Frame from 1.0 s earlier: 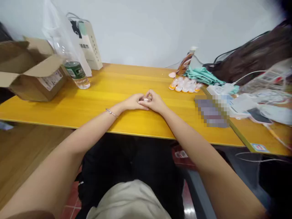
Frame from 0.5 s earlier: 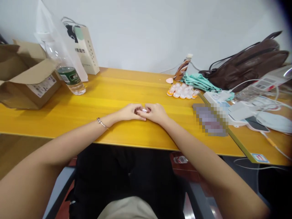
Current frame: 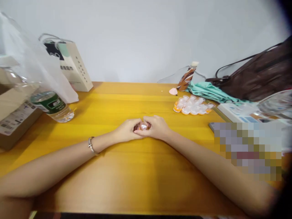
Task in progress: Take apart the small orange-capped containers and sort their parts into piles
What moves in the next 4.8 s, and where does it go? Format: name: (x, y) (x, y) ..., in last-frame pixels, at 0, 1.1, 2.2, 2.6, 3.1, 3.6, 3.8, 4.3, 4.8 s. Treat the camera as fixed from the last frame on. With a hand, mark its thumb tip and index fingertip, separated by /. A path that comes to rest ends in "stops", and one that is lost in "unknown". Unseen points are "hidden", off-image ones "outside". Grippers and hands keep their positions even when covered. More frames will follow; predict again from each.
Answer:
clear plastic cap: (144, 126) (145, 125) (145, 137) (148, 144) (148, 141) (150, 139) (150, 138) (148, 140) (147, 139)
orange round cover: (143, 129) (144, 132) (142, 134) stops
left hand: (144, 135)/(141, 130) (143, 137)/(143, 133) (146, 140)/(140, 134) stops
right hand: (136, 131)/(147, 128) (141, 134)/(146, 127) (143, 136)/(147, 131) (144, 140)/(142, 129) (142, 136)/(144, 122) (142, 136)/(143, 122) (142, 137)/(144, 122) (143, 137)/(146, 122) (142, 137)/(146, 122)

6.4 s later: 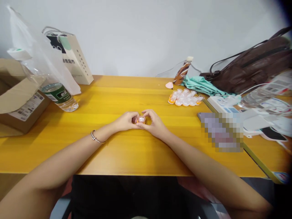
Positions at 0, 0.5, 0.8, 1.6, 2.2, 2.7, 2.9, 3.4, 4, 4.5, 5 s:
clear plastic cap: (142, 119) (160, 106) (156, 99) (154, 94) stops
small white patterned piece: hidden (142, 121) (142, 120) (141, 120) (142, 120) (144, 119) (142, 118) (148, 112) (141, 109) (141, 112) (142, 114)
left hand: (143, 127)/(138, 123) (144, 129)/(140, 122) (144, 128)/(140, 123) (144, 128)/(140, 122) (144, 128)/(139, 124) (144, 128)/(139, 124) (143, 127)/(139, 124) (140, 130)/(145, 118) (142, 111)/(143, 108) (140, 114)/(143, 109) (141, 115)/(145, 111)
right hand: (139, 124)/(142, 117) (155, 106)/(157, 103) (153, 101)/(155, 100) unknown

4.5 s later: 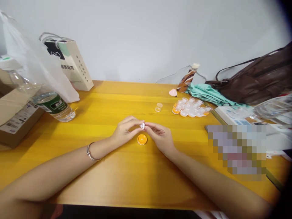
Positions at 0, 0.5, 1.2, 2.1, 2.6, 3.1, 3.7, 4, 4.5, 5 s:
small white patterned piece: (143, 126) (144, 129) (145, 129) (145, 131) (145, 132) (142, 129) (143, 127) (148, 124) (147, 115) (146, 117)
left hand: (142, 129)/(145, 122) (143, 130)/(147, 126) (143, 131)/(149, 127) (144, 132)/(144, 127) (143, 134)/(145, 129) (141, 131)/(143, 126) (142, 130)/(143, 125) (138, 127)/(139, 123) (138, 126)/(138, 122) (137, 125)/(139, 119)
right hand: (145, 128)/(142, 124) (145, 128)/(142, 126) (146, 126)/(145, 126) (157, 115)/(156, 112) (157, 110)/(156, 107) (143, 130)/(144, 136) (144, 126)/(146, 133) (149, 122)/(151, 128) (147, 114)/(150, 120) (143, 124)/(142, 123)

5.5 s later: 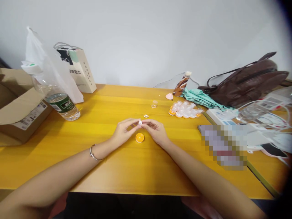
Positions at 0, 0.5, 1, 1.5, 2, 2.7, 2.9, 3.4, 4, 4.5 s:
small white patterned piece: (140, 123) (142, 129) (143, 129) (142, 130) (143, 130) (142, 127) (147, 120) (145, 119) stops
small white patterned piece: hidden hidden hidden hidden hidden (138, 123) (137, 122) (139, 123) (155, 118) (164, 118)
left hand: (139, 127)/(141, 121) (140, 131)/(144, 126) (139, 131)/(143, 127) (140, 132)/(143, 128) (140, 133)/(145, 127) (138, 126)/(140, 121) (138, 125)/(138, 120) (139, 126)/(140, 121) (141, 134)/(145, 123) (141, 134)/(146, 128)
right hand: (141, 125)/(140, 123) (142, 127)/(140, 126) (141, 128)/(140, 128) (142, 128)/(141, 128) (143, 126)/(142, 128) (142, 129)/(143, 127) (148, 122)/(149, 122) (147, 119)/(146, 119) (155, 116)/(152, 114) (164, 116)/(162, 116)

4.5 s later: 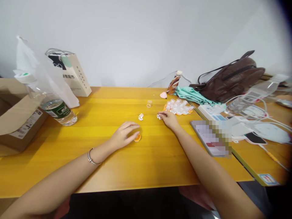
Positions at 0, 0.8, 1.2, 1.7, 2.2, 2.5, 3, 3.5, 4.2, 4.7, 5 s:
orange round cover: (137, 137) (137, 131) (132, 121) (123, 108) stops
white round base: (137, 141) (137, 135) (139, 134) (139, 133) (139, 134) (139, 136) stops
left hand: (138, 134)/(141, 127) (138, 138)/(140, 131) (133, 125)/(133, 120) (124, 111)/(123, 107) (137, 135)/(139, 126) (138, 136)/(139, 133) (138, 136)/(138, 137) (135, 135)/(134, 135) (136, 135)/(137, 133) (139, 138)/(140, 137) (139, 138)/(139, 137)
right hand: (159, 114)/(157, 114) (138, 140)/(138, 133) (140, 138)/(140, 134) (140, 138)/(139, 133) (140, 138)/(139, 133) (139, 142)/(140, 134) (140, 140)/(139, 135) (141, 141)/(139, 136) stops

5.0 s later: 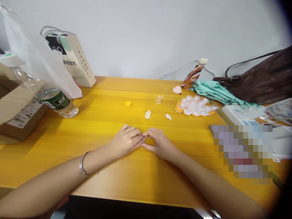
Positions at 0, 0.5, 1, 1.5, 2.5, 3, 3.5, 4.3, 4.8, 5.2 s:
left hand: (143, 141)/(143, 139) (123, 125)/(123, 125) (129, 141)/(136, 124) (128, 136)/(125, 116) (139, 140)/(139, 139) (140, 140)/(142, 140) (141, 140)/(142, 139) (139, 139)/(140, 139) (140, 139)/(140, 139) (137, 131)/(137, 132)

